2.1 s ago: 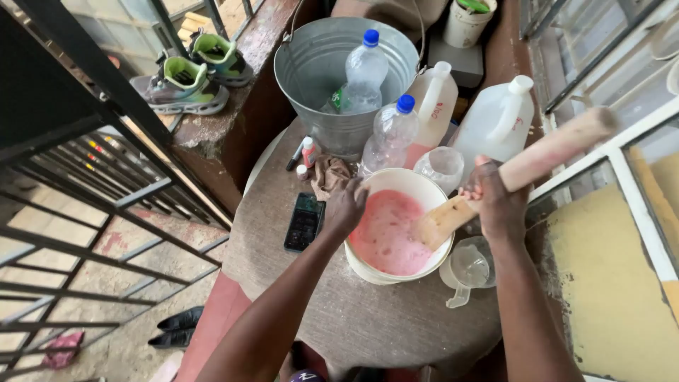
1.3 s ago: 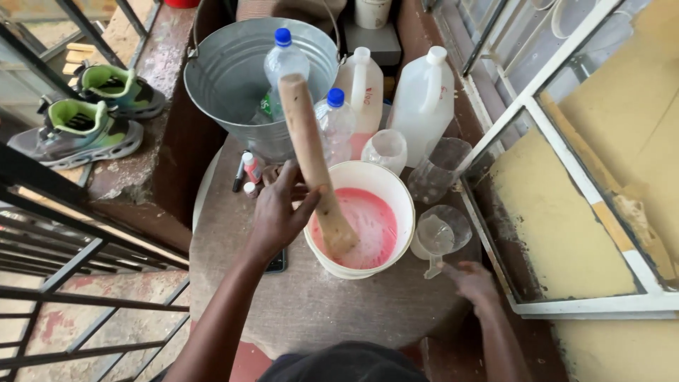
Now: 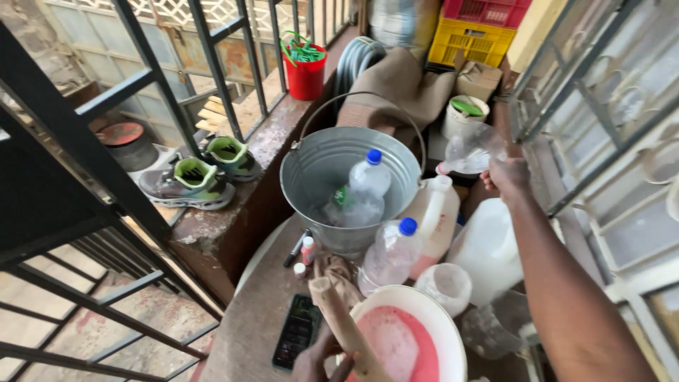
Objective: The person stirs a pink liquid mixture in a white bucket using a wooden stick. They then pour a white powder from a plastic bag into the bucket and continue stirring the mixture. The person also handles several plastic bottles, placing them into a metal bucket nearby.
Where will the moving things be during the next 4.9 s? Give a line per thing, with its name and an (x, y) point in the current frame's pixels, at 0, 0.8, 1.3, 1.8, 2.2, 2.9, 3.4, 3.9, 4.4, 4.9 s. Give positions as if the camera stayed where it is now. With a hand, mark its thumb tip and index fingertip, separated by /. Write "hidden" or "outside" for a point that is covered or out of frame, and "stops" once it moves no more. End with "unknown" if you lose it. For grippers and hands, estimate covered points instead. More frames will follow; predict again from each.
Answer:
wooden stirring stick: (348, 334) (354, 323) (358, 313) (369, 314) (374, 302) (363, 307) (366, 303) (365, 313) (363, 314) (369, 316)
clear cut-bottle funnel: (472, 151) (457, 150) stops
translucent plastic measuring cup: outside outside outside outside (405, 340) (402, 370) (417, 325) (404, 362) (402, 371) (404, 325)
left hand: (356, 354)/(347, 313) (366, 340)/(360, 318) (363, 332)/(355, 310) (357, 338)/(358, 320) (363, 327)/(366, 303) (356, 329)/(358, 308) (359, 328)/(359, 308) (356, 336)/(358, 314) stops
right hand: (490, 158)/(484, 171) (487, 134)/(491, 160) outside outside (418, 369)/(420, 369) (416, 367)/(420, 358) (414, 355)/(423, 357) (398, 365)/(406, 363) (410, 367)/(417, 370) (403, 344)/(411, 350)

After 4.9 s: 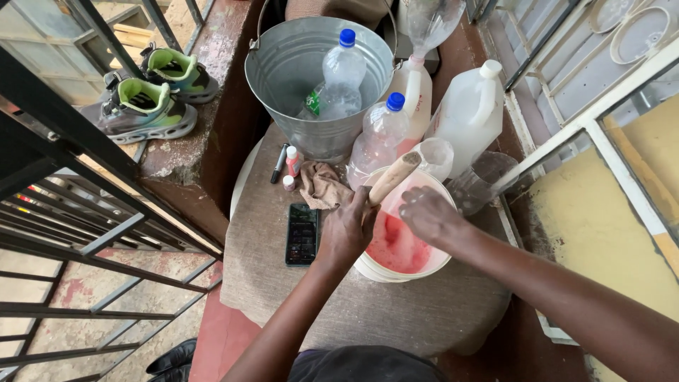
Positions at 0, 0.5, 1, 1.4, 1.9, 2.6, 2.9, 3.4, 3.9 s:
wooden stirring stick: (379, 191) (374, 194) (375, 194) (376, 195) (377, 203) (380, 205) (382, 206) (375, 205) (372, 198)
translucent plastic measuring cup: (401, 206) (399, 239) (414, 228) (407, 195) (405, 235) (417, 221) (409, 193) (401, 233) (406, 244)
left hand: (375, 210)/(373, 195) (373, 210)/(370, 196) (374, 211)/(371, 197) (377, 210)/(373, 198) (375, 221)/(374, 205) (379, 220)/(378, 206) (380, 223)/(380, 207) (371, 220)/(370, 206) (371, 216)/(368, 201)
right hand: (405, 217)/(412, 222) (404, 241)/(407, 238) (425, 226)/(430, 227) (408, 209)/(419, 211) (407, 233)/(416, 233) (433, 216)/(437, 214) (412, 206)/(422, 211) (405, 240)/(412, 236) (412, 236)/(421, 233)

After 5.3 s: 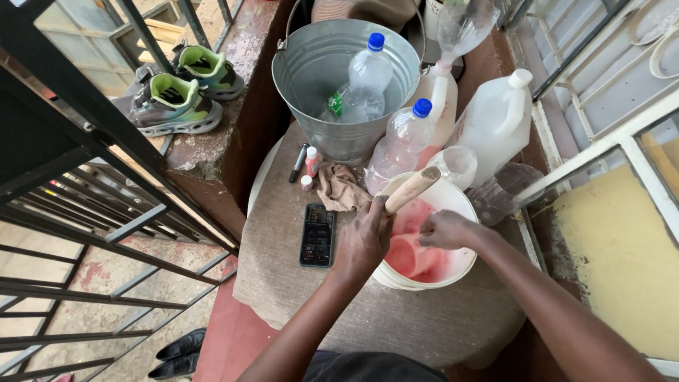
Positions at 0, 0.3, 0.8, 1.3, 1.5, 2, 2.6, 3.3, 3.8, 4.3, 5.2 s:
translucent plastic measuring cup: (413, 253) (434, 211) (417, 214) (420, 249) (423, 249) (433, 208) (417, 242) (439, 199) (416, 220) (409, 255) (425, 216)
right hand: (415, 248)/(431, 247) (450, 211)/(459, 211) (406, 219)/(410, 219) (418, 243)/(431, 247) (435, 239)/(442, 240) (439, 204)/(444, 201) (417, 245)/(422, 243) (449, 211)/(456, 212) (404, 230)/(410, 232) (415, 257)/(422, 254) (412, 230)/(416, 233)

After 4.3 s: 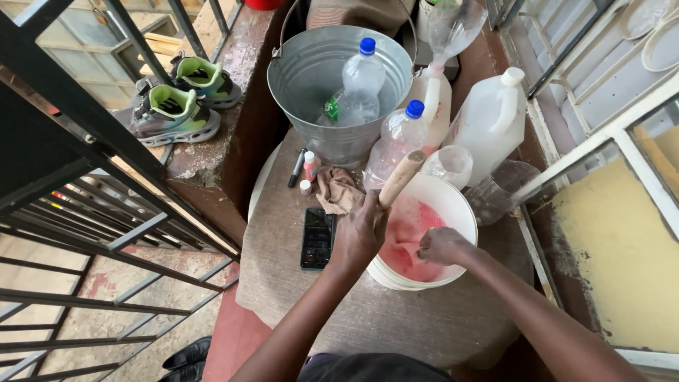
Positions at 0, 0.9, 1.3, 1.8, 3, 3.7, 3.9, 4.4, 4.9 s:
wooden stirring stick: (387, 195) (389, 200) (387, 195) (388, 194) (391, 196) (392, 202) (395, 207) (393, 197) (384, 192)
translucent plastic measuring cup: (410, 257) (425, 217) (417, 248) (434, 231) (412, 251) (434, 197) (424, 213) (415, 249) (431, 236)
left hand: (387, 212)/(382, 198) (390, 214)/(383, 202) (389, 212)/(382, 202) (389, 210)/(382, 201) (390, 214)/(384, 201) (392, 216)/(387, 204) (394, 222)/(391, 212) (395, 208)/(395, 194) (384, 204)/(381, 184)
right hand: (416, 259)/(423, 256) (412, 231)/(416, 235) (417, 253)/(424, 253) (443, 236)/(460, 238) (420, 255)/(422, 255) (432, 219)/(439, 218) (413, 225)/(419, 227) (419, 250)/(422, 250) (450, 239)/(451, 236)

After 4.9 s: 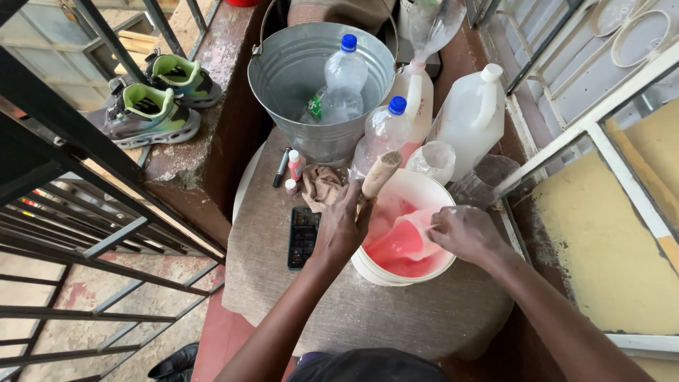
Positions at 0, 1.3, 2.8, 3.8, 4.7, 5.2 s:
wooden stirring stick: (370, 191) (384, 195) (375, 156) (376, 168) (378, 166) (389, 170)
translucent plastic measuring cup: (418, 233) (391, 243) (402, 251) (403, 216) (418, 230) (407, 207)
left hand: (371, 203)/(368, 183) (382, 207)/(386, 186) (403, 134)/(394, 166) (406, 155)/(398, 179) (408, 153)/(401, 178) (415, 162)/(408, 180)
right hand: (436, 236)/(438, 233) (381, 252)/(386, 245) (404, 254)/(405, 252) (395, 227)/(400, 231) (427, 228)/(430, 222) (398, 222)/(403, 227)

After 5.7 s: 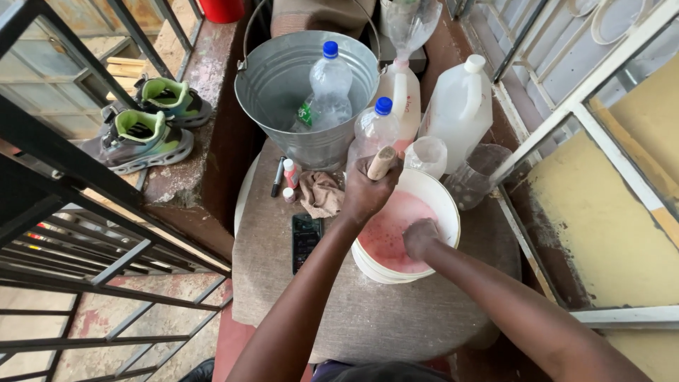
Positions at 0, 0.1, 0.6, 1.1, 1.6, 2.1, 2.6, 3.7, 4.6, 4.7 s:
translucent plastic measuring cup: (413, 244) (406, 246) (405, 226) (401, 208) (402, 245) (401, 242) (400, 207) (399, 221) (404, 245) (403, 250)
left hand: (401, 164)/(396, 180) (398, 163)/(394, 181) (397, 159)/(393, 178) (410, 165)/(405, 181) (401, 166)/(399, 180) (403, 158)/(399, 174) (399, 157)/(396, 173) (391, 154)/(388, 171) stops
right hand: (409, 246)/(415, 243) (402, 251)/(411, 251) (414, 229)/(422, 215) (399, 228)/(402, 222) (395, 245)/(405, 236) (406, 239)/(414, 226) (393, 223)/(398, 217) (408, 226)/(418, 217) (403, 248)/(411, 248) (397, 253)/(407, 251)

